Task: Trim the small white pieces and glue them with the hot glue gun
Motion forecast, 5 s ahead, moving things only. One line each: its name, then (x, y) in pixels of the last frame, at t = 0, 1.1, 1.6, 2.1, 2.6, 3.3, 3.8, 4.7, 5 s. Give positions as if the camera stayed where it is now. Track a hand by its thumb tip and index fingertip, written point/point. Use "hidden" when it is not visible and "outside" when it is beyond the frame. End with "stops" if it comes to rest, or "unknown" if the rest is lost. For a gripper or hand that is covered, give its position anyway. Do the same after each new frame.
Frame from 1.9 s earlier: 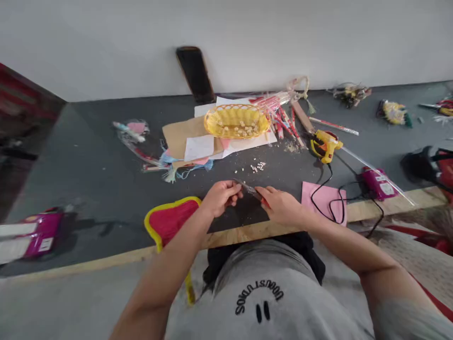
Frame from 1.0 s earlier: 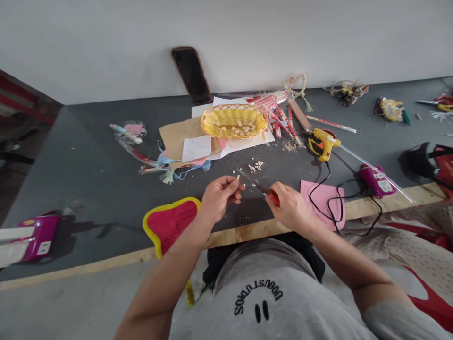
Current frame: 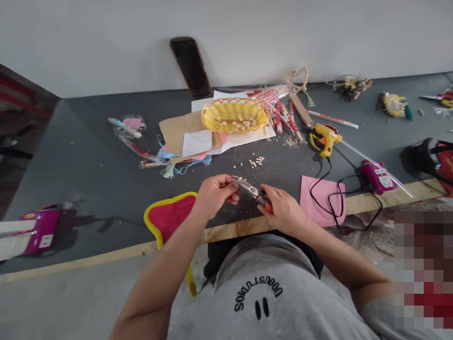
red-handled pruning shears: (258, 195) (258, 194) (265, 185) (265, 181) (255, 176) (261, 180) (265, 181) (285, 176) (285, 179)
left hand: (245, 184)/(240, 186) (246, 187)/(242, 188) (245, 182)/(240, 186) (228, 177)/(229, 173) (157, 117)/(160, 112) (160, 99)/(167, 95) (237, 165)/(243, 165) (246, 162)/(250, 162) (247, 161)/(250, 165)
right hand: (262, 205)/(258, 188) (267, 203)/(261, 193) (271, 192)/(267, 183) (266, 192)/(269, 176) (249, 174)/(242, 167) (269, 166)/(265, 163) (272, 190)/(270, 190) (281, 182)/(286, 182) (282, 184)/(286, 184)

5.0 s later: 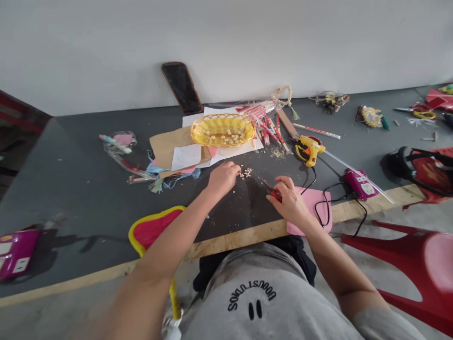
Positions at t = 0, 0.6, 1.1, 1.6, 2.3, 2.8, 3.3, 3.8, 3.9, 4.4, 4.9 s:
red-handled pruning shears: (272, 191) (267, 187) (262, 193) (259, 190) (257, 195) (246, 180) (230, 170) (220, 169) (220, 169) (238, 181) (263, 178)
small white piece: (240, 171) (230, 176) (227, 181) (231, 186) (224, 188) (234, 187) (224, 178) (211, 174) (211, 176) (225, 188) (227, 179)
left hand: (236, 173)/(239, 177) (233, 173)/(232, 175) (230, 182)/(225, 179) (235, 187)/(228, 184) (230, 189)/(224, 185) (241, 187)/(236, 186) (228, 172)/(225, 173) (216, 170)/(212, 173) (215, 171)/(211, 173) (227, 187)/(221, 183) (228, 187)/(229, 185)
right hand: (270, 195)/(273, 196) (264, 195)/(267, 196) (262, 197)/(263, 201) (261, 197)/(265, 200) (258, 199)/(264, 204) (248, 182)/(249, 187) (234, 202)/(228, 191) (227, 220)/(230, 228) (231, 220)/(235, 224) (245, 210)/(240, 195) (266, 211)/(263, 200)

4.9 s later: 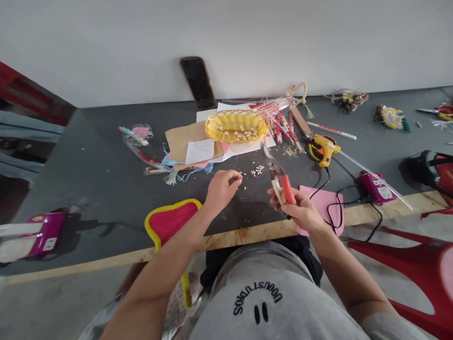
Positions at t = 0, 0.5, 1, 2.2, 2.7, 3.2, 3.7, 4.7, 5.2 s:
red-handled pruning shears: (277, 175) (282, 184) (265, 192) (259, 197) (260, 197) (259, 201) stops
thin white stick: hidden (233, 190) (239, 181) (234, 185) (236, 185) (241, 189) (238, 186) (239, 189) (239, 190)
left hand: (240, 182)/(241, 180) (232, 191)/(233, 190) (241, 181)/(239, 181) (245, 187)/(244, 189) (245, 187)/(247, 192) (246, 195)/(246, 196) (244, 190)/(246, 191) (246, 193)/(246, 196) (246, 192)/(245, 196)
right hand: (279, 209)/(276, 198) (272, 201)/(284, 210) (274, 202)/(266, 199) (269, 207)/(261, 187) (272, 207)/(261, 192) (272, 211)/(258, 193) (271, 209)/(260, 190) (271, 211)/(260, 191) (271, 211)/(260, 195)

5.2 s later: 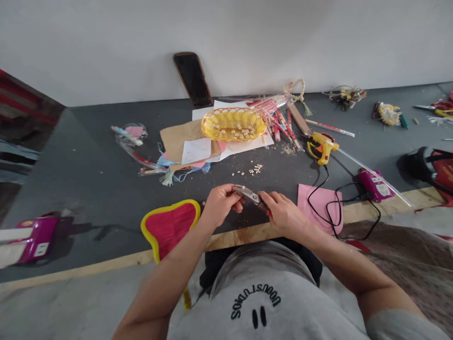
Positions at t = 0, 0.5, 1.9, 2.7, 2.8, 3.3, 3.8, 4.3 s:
red-handled pruning shears: (258, 200) (257, 201) (259, 196) (264, 195) (264, 194) (288, 176) (295, 149) (267, 182)
thin white stick: (237, 190) (240, 190) (241, 183) (242, 181) (241, 182) (240, 186) (243, 184) (238, 175)
left hand: (245, 192)/(244, 196) (246, 198)/(243, 199) (249, 185)/(242, 190) (250, 184)/(243, 189) (249, 183)/(242, 188) (245, 181)/(241, 184) (247, 186)/(245, 187) (242, 178)/(240, 179)
right hand: (270, 210)/(258, 194) (271, 212)/(256, 193) (264, 205)/(256, 193) (265, 208)/(254, 195) (263, 208)/(254, 200) (281, 190)/(278, 179) (284, 155)/(290, 156) (272, 192)/(262, 175)

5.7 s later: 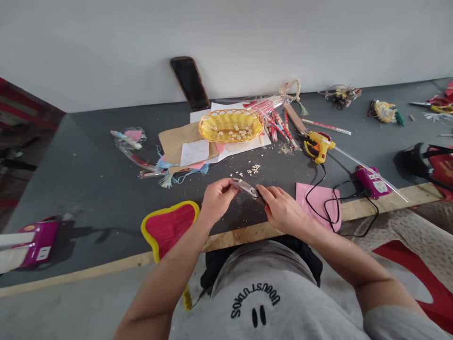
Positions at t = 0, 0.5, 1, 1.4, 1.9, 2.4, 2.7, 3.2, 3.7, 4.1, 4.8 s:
red-handled pruning shears: (256, 194) (255, 195) (256, 199) (261, 193) (261, 192) (260, 193) (259, 198) (256, 203) stops
thin white stick: (231, 182) (231, 185) (237, 189) (239, 186) (238, 184) (233, 181) (234, 182) (230, 189) (232, 191) stops
left hand: (239, 185)/(240, 190) (239, 187)/(241, 192) (242, 194)/(241, 195) (244, 186)/(243, 189) (243, 186)/(241, 189) (238, 183)/(237, 185) (238, 184)/(237, 189) (238, 195)/(238, 197) (241, 195)/(242, 196) (239, 193)/(241, 195) (241, 198)/(243, 197)
right hand: (268, 205)/(255, 187) (265, 205)/(255, 188) (267, 209)/(254, 193) (266, 203)/(260, 190) (265, 197)/(259, 182) (266, 201)/(262, 196) (265, 205)/(268, 208) (263, 209)/(263, 211) (258, 212)/(256, 198) (262, 210)/(258, 198) (262, 212)/(256, 197)

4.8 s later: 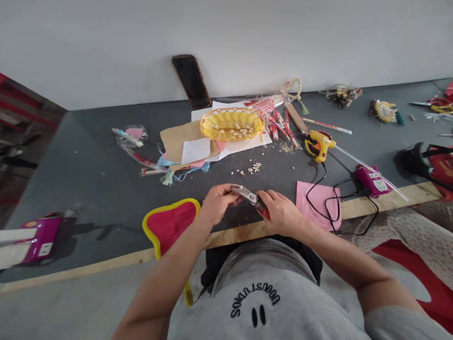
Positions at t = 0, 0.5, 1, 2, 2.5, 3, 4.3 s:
red-handled pruning shears: (256, 199) (256, 197) (256, 200) (257, 200) (256, 197) (263, 190) (278, 191)
left hand: (242, 195)/(244, 194) (242, 190)/(243, 190) (243, 193)/(243, 194) (242, 196)/(241, 195) (243, 186)/(242, 191) (239, 185)/(239, 184) (234, 174)/(240, 171)
right hand: (262, 210)/(257, 195) (261, 206)/(258, 190) (261, 210)/(256, 194) (263, 210)/(256, 192) (260, 205)/(258, 197) (266, 200)/(266, 187) (279, 202)/(277, 188)

